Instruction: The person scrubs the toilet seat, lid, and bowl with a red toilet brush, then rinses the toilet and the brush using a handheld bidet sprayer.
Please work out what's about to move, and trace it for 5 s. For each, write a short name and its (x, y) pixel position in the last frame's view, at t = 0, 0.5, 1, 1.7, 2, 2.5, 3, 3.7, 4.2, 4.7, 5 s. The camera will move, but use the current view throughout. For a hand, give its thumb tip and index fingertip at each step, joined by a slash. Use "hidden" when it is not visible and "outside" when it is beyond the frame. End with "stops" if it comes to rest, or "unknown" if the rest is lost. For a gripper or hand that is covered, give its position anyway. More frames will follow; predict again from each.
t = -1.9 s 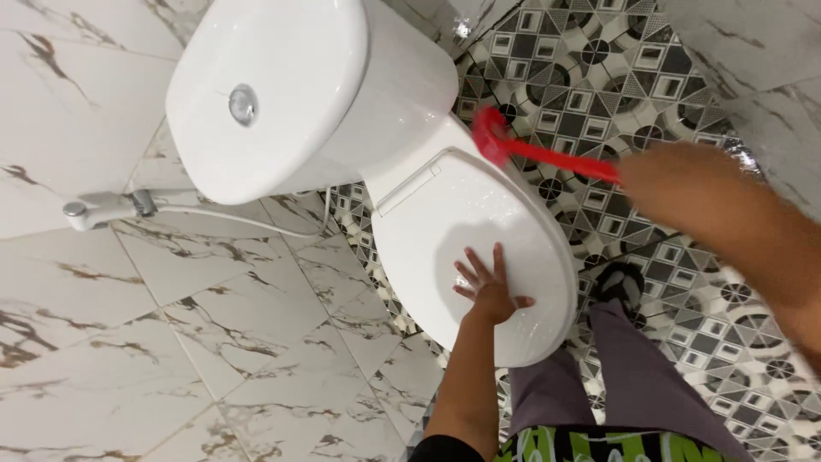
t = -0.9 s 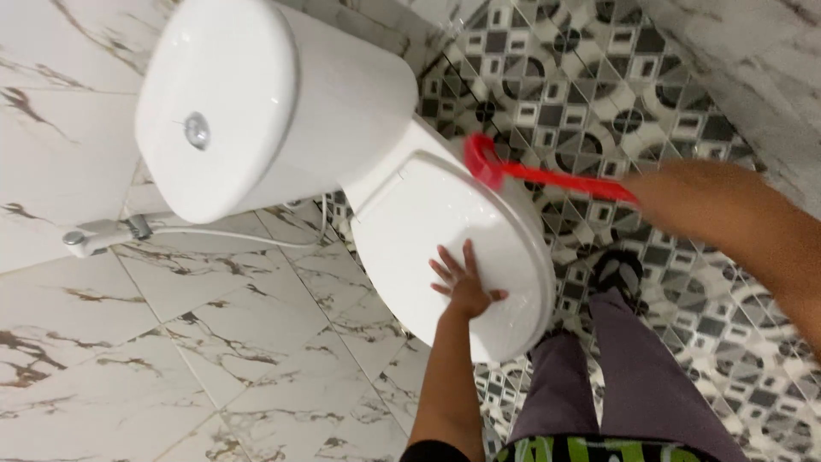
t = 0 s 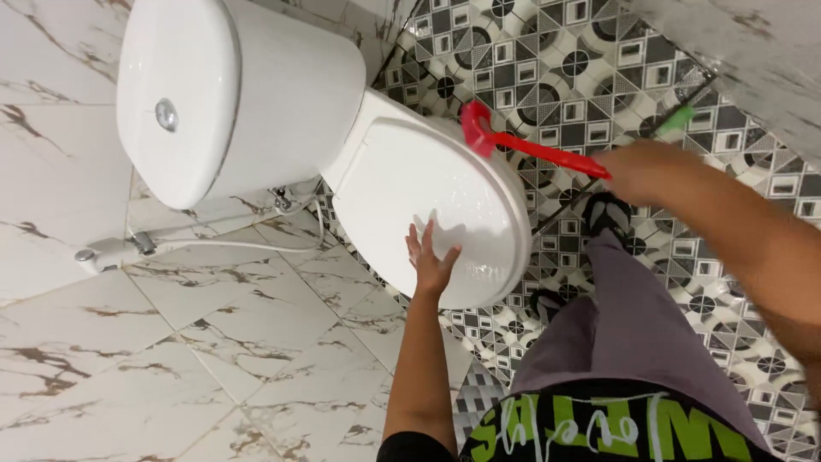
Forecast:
red toilet brush: (545, 153) (576, 178) (584, 185) (619, 236) (623, 221) (619, 210) (602, 254) (503, 297) (431, 298) (409, 295) (356, 332)
left hand: (463, 251)/(429, 223) (446, 277)/(428, 253) (442, 298)/(420, 270) (439, 328)/(424, 299) (431, 338)/(420, 313) (482, 365)/(470, 340) (483, 405)/(468, 382) (476, 406)/(458, 385) (444, 444)/(416, 404) (434, 415)/(394, 372) (388, 393)/(363, 360)
right hand: (614, 183)/(606, 184) (646, 219)/(635, 216) (651, 233)/(633, 220) (649, 277)/(657, 275) (651, 251)/(672, 250) (649, 233)/(661, 227) (645, 263)/(635, 255) (513, 304)/(502, 289) (436, 302)/(437, 300) (418, 306)/(415, 303) (383, 337)/(384, 329)

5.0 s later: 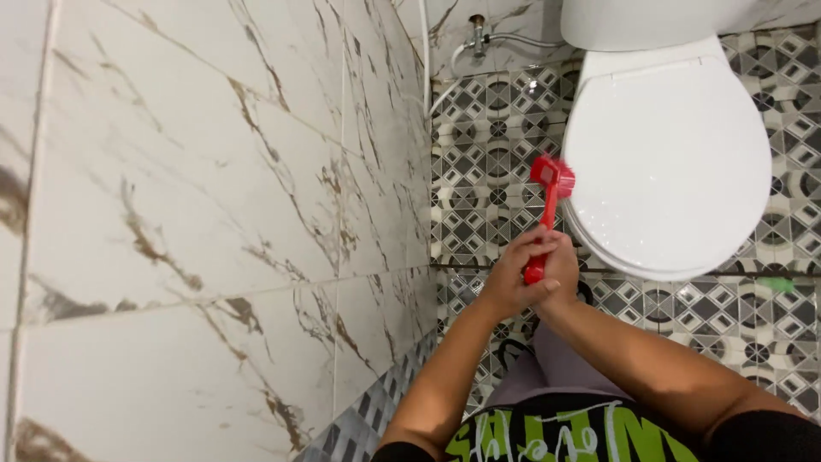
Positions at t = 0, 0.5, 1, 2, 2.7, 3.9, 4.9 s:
red toilet brush: (549, 214) (524, 198) (514, 177) (497, 111) (504, 127) (645, 182) (742, 275)
white toilet lid: (667, 164) (667, 164) (667, 164) (667, 164) (667, 164) (667, 164) (599, 178)
left hand: (561, 287)/(550, 240) (511, 198)/(510, 210) (494, 166)/(483, 178) (487, 101)/(474, 112) (508, 103)/(494, 111) (539, 174)/(544, 172) (530, 230)/(526, 243)
right hand: (538, 246)/(538, 242) (522, 209)/(524, 189) (508, 195)/(517, 197) (495, 134)/(496, 121) (494, 156)/(499, 137) (670, 188)/(681, 199) (760, 338)/(758, 361)

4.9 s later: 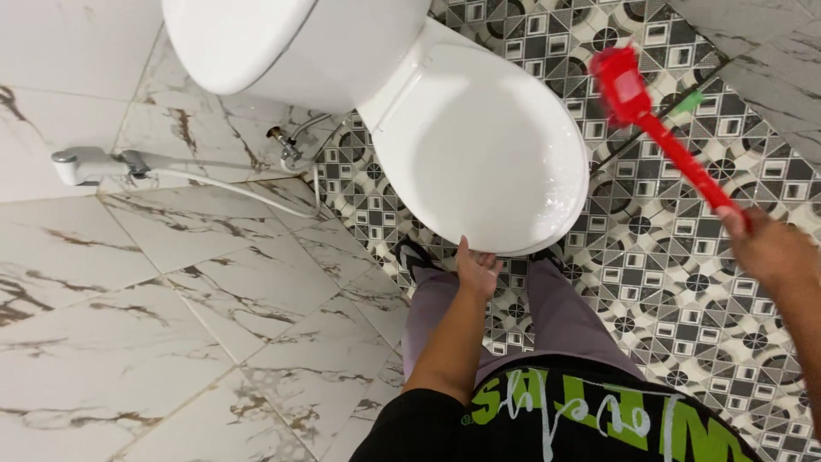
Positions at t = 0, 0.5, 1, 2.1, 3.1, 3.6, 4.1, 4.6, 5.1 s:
red toilet brush: (673, 150) (649, 150) (595, 147) (466, 68) outside outside (576, 29) (518, 56) (544, 69)
white toilet lid: (481, 150) (489, 155) (371, 54) (333, 46) stops
left hand: (463, 241)/(475, 242) (466, 248)/(489, 254) (274, 153)/(304, 131) (271, 249)/(287, 231) (288, 243)/(302, 225) (303, 240)/(319, 222) (293, 270)/(307, 251) (283, 275)/(295, 258) (279, 295)/(289, 276)
right hand: (727, 215)/(747, 225) (664, 237)/(680, 229) (615, 207)/(633, 211) (513, 56)/(518, 35) outside (631, 7)/outside (633, 41)/(676, 24) (540, 79)/(560, 59) (565, 99)/(585, 89)

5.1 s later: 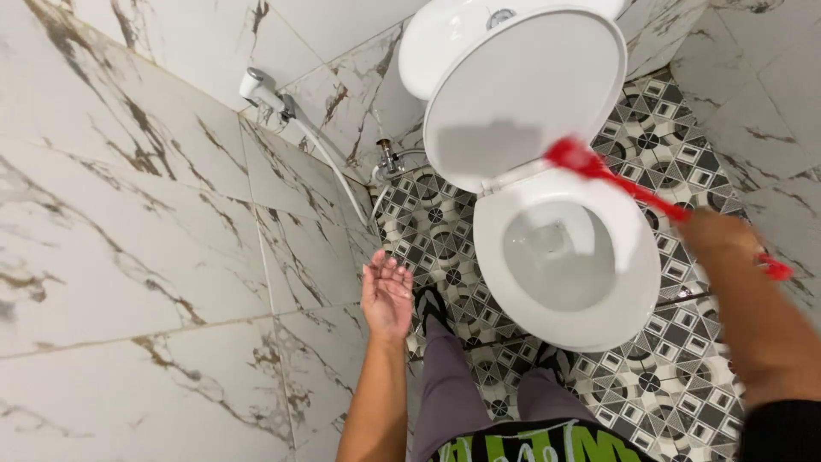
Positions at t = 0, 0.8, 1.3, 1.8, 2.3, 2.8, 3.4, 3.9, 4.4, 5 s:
red toilet brush: (657, 203) (555, 254) (559, 263) (688, 320) (725, 316) (698, 234) (639, 156) (669, 192) (667, 267) (673, 209)
left hand: (365, 270)/(382, 258) (343, 349)/(362, 330) outside/(387, 451) outside outside/(421, 446) (486, 440)/(491, 417) outside outside outside outside
right hand: (668, 232)/(684, 233) (593, 269)/(598, 254) (603, 280)/(611, 272) (726, 366)/(739, 356) (757, 355)/(761, 338) (755, 255)/(743, 234) (693, 161)/(703, 145) (733, 209)/(745, 187) (718, 264)/(723, 241) (720, 208)/(721, 185)

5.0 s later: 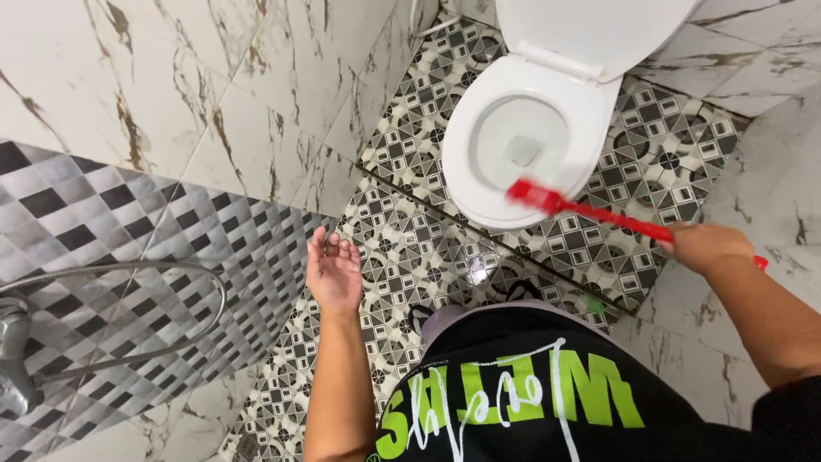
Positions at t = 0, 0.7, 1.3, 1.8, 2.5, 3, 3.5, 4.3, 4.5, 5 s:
red toilet brush: (629, 223) (603, 210) (544, 140) (525, 138) (555, 118) (529, 150) (595, 183) (625, 233) (567, 201) (525, 178)
left hand: (307, 245)/(319, 232) (293, 258)/(303, 244) (279, 283)/(285, 265) (264, 303)/(270, 284) (360, 204)/(373, 186) (299, 177)/(314, 161) (318, 90)/(337, 86) (329, 91)/(347, 89) (321, 100)/(346, 106) (296, 137)/(321, 136)
right hand: (656, 245)/(675, 238) (636, 230)/(649, 223) (565, 169)/(586, 173) (566, 156)/(581, 154) (566, 149)/(584, 156) (554, 166)/(576, 164) (577, 221)/(580, 239) (588, 267)/(609, 270) (540, 235)/(561, 238) (521, 217)/(534, 214)

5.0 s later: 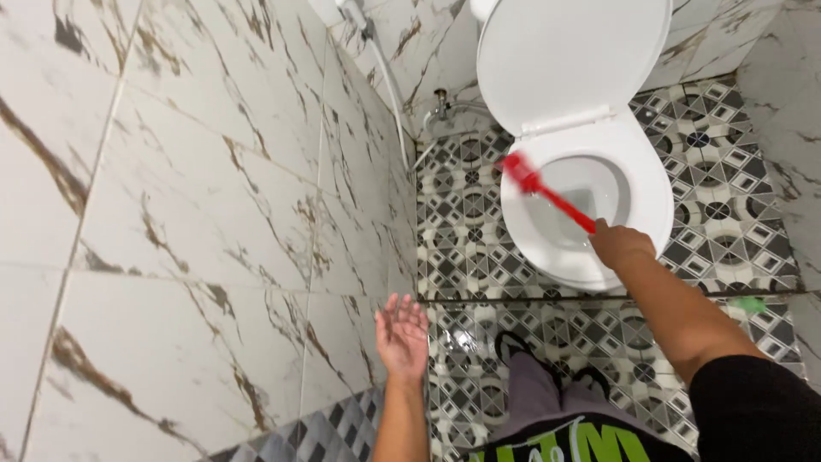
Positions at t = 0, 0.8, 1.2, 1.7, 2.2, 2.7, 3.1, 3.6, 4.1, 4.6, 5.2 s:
red toilet brush: (567, 209) (647, 303) (613, 292) (677, 315) (765, 251) (606, 242) (535, 217) (555, 235) (548, 212) (559, 230) (565, 208)
left hand: (379, 315)/(397, 300) (439, 222)/(462, 212) (477, 195)/(499, 197) (466, 224)/(490, 222) (441, 236)/(459, 226) (423, 228)/(442, 221) (407, 220)/(423, 213) (398, 214)/(414, 208) (394, 224)/(408, 216) (392, 223)/(406, 215) (400, 213)/(415, 206)
right hand: (594, 240)/(599, 229) (681, 349)/(692, 341) (642, 348)/(653, 339) (695, 364)/(706, 365) (802, 304)/(820, 294) (644, 259)/(644, 264) (546, 249)/(551, 245) (575, 257)/(576, 257) (553, 230)/(550, 239) (581, 245)/(580, 246) (583, 230)/(581, 224)

